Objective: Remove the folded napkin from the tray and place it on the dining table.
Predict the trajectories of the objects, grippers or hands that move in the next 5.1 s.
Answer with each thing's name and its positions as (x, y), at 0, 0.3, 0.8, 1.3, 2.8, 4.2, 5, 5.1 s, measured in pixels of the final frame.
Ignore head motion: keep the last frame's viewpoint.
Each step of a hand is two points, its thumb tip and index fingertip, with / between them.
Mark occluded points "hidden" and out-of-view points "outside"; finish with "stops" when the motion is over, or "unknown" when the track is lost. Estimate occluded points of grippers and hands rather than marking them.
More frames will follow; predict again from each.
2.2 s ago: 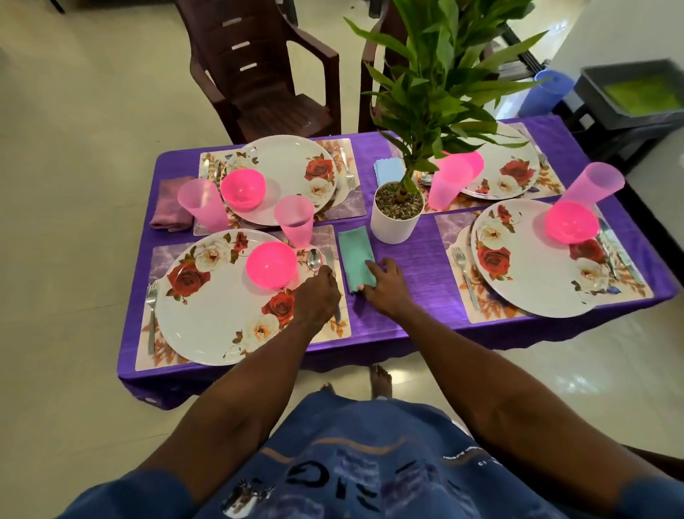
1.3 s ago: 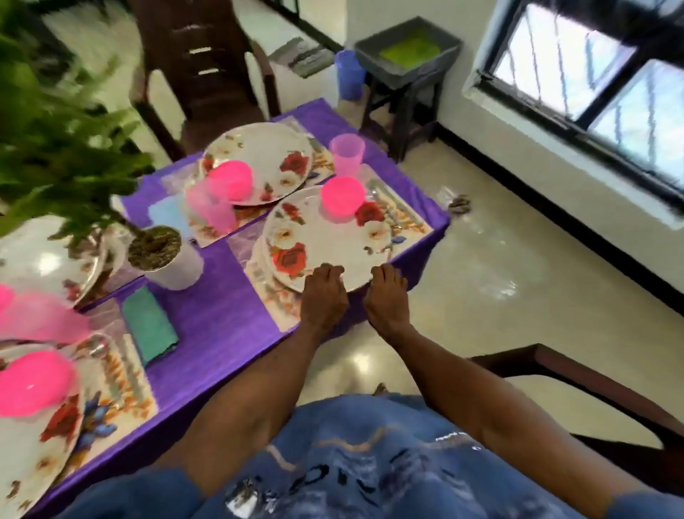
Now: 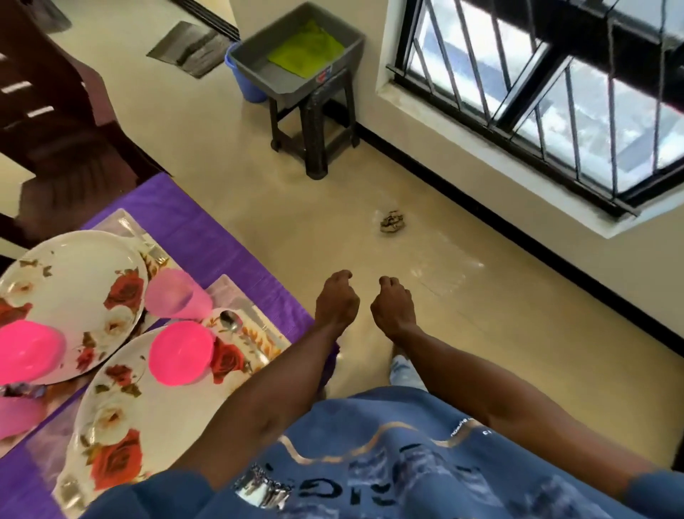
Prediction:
lime green cloth napkin: (306, 50) (306, 50) (306, 50) (306, 50) (306, 50) outside outside outside
left hand: (345, 288)/(347, 273) (393, 266)/(388, 259) (358, 190)/(354, 187) (262, 104)/(260, 99) (272, 51)/(269, 57) outside outside outside
right hand: (384, 298)/(382, 283) (434, 246)/(429, 244) (402, 175)/(396, 175) (293, 90)/(290, 86) (293, 60)/(308, 66) outside outside outside

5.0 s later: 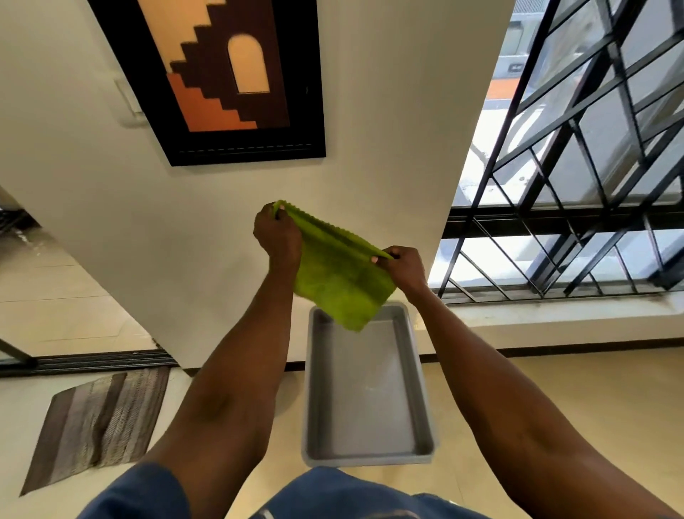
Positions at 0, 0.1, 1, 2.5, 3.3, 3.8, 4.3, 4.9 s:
lime green cloth napkin: (337, 268) (337, 271) (352, 329) (360, 381) (355, 395) (357, 391) (349, 385) (334, 335)
left hand: (277, 210)/(284, 211) (273, 214)/(279, 215) (315, 293)/(313, 295) (350, 355)/(351, 356) (352, 359)/(358, 358) (351, 355)/(356, 354) (344, 352)/(349, 345) (314, 304)/(318, 303)
right hand: (373, 259)/(376, 262) (376, 256)/(382, 258) (384, 318)/(388, 304) (370, 363)/(364, 353) (364, 358)/(357, 358) (363, 359)/(355, 359) (354, 353)/(349, 352) (355, 334)/(353, 327)

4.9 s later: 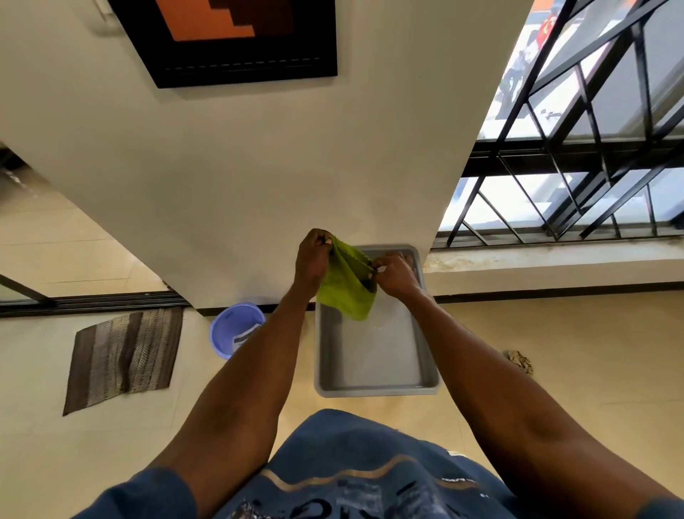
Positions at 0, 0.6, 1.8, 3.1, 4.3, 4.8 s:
lime green cloth napkin: (346, 278) (350, 250) (367, 144) (361, 245) (365, 246) (364, 237)
left hand: (326, 246)/(331, 245) (310, 227)/(315, 225) (314, 74)/(319, 82) (353, 206)/(358, 211) (336, 232)/(332, 215) (332, 221)/(330, 206)
right hand: (368, 278)/(367, 270) (381, 236)/(383, 226) (389, 92)/(388, 76) (380, 218)/(393, 201) (389, 232)/(389, 217) (394, 222)/(395, 208)

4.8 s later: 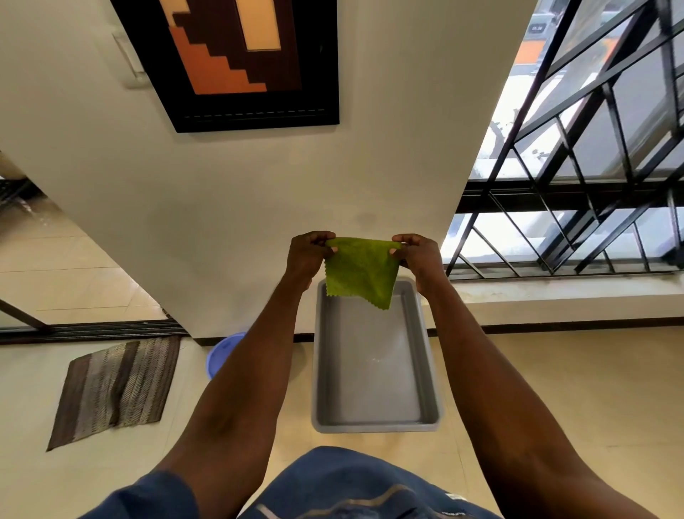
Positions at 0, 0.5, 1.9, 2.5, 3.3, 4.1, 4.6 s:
lime green cloth napkin: (362, 270) (363, 263) (349, 276) (341, 276) (344, 267) (410, 296) (591, 371)
left hand: (332, 254)/(331, 239) (337, 240)/(335, 239) (331, 256)/(332, 255) (322, 282)/(325, 260) (308, 263)/(317, 254) (390, 291)/(401, 277) (593, 360)/(590, 356)
right hand: (391, 256)/(392, 242) (402, 241)/(398, 239) (368, 276)/(368, 269) (366, 288)/(383, 256) (376, 263)/(371, 259) (434, 298)/(442, 277) (614, 369)/(595, 367)

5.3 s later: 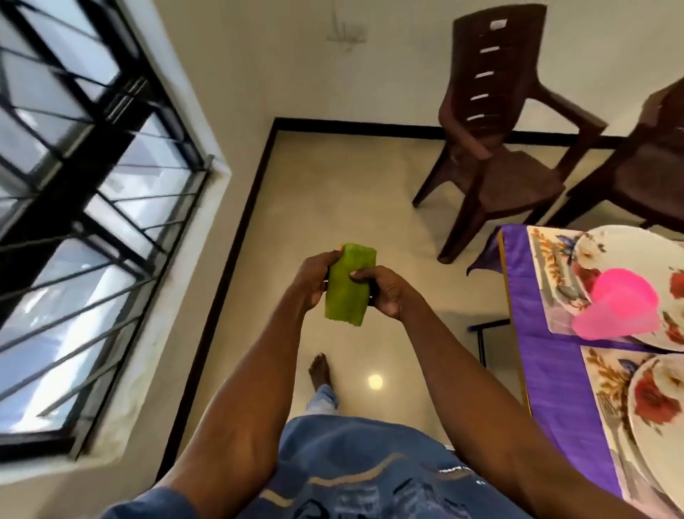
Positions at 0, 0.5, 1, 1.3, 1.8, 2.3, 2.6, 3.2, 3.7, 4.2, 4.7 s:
lime green cloth napkin: (349, 284) (377, 191) (464, 149) (514, 153) (558, 191) (623, 227) (648, 234) (579, 259) (545, 289) (527, 311) (532, 322)
left hand: (343, 251)/(348, 259) (380, 160)/(381, 170) (453, 135)/(451, 147) (504, 142)/(496, 146) (569, 177)/(554, 176) (638, 213)/(619, 219) (683, 236)/(667, 241) (680, 271)/(661, 283) (657, 266)/(642, 275) (645, 270)/(630, 275) (649, 272)/(636, 280)
right hand: (349, 278)/(344, 273) (381, 175)/(378, 182) (471, 142)/(468, 139) (521, 146)/(520, 148) (567, 180)/(570, 186) (633, 211)/(633, 226) (662, 222)/(659, 232) (599, 238)/(591, 254) (554, 268)/(553, 278) (530, 288)/(523, 303) (536, 296)/(526, 321)

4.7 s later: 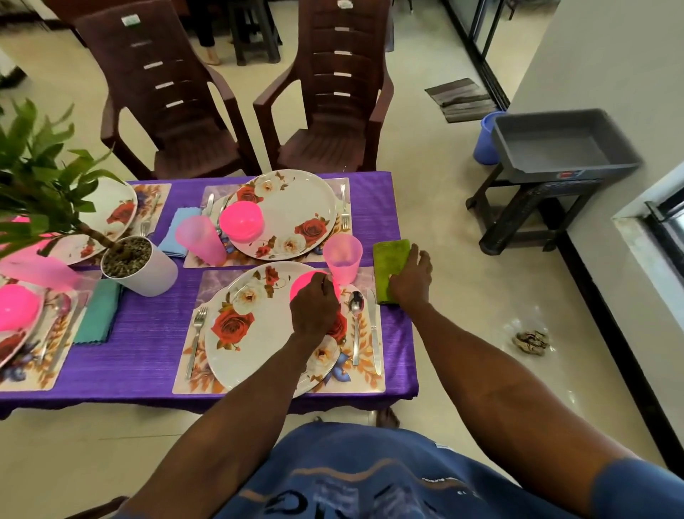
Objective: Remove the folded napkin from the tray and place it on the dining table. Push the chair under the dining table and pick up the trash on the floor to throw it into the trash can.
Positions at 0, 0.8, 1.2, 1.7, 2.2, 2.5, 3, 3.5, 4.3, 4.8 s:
left hand: (323, 278)/(325, 282) (326, 279)/(328, 284) (327, 285)/(328, 288) (383, 304)/(383, 306) (484, 303)/(482, 300) (511, 309)/(503, 301) (474, 226)/(470, 223) (438, 120)/(434, 119) (376, 10)/(370, 15) (330, 18)/(326, 27)
right hand: (398, 280)/(412, 252) (377, 293)/(387, 261) (387, 291)/(386, 277) (415, 316)/(411, 313) (523, 322)/(513, 316) (553, 312)/(542, 304) (513, 232)/(506, 232) (468, 128)/(464, 131) outside outside

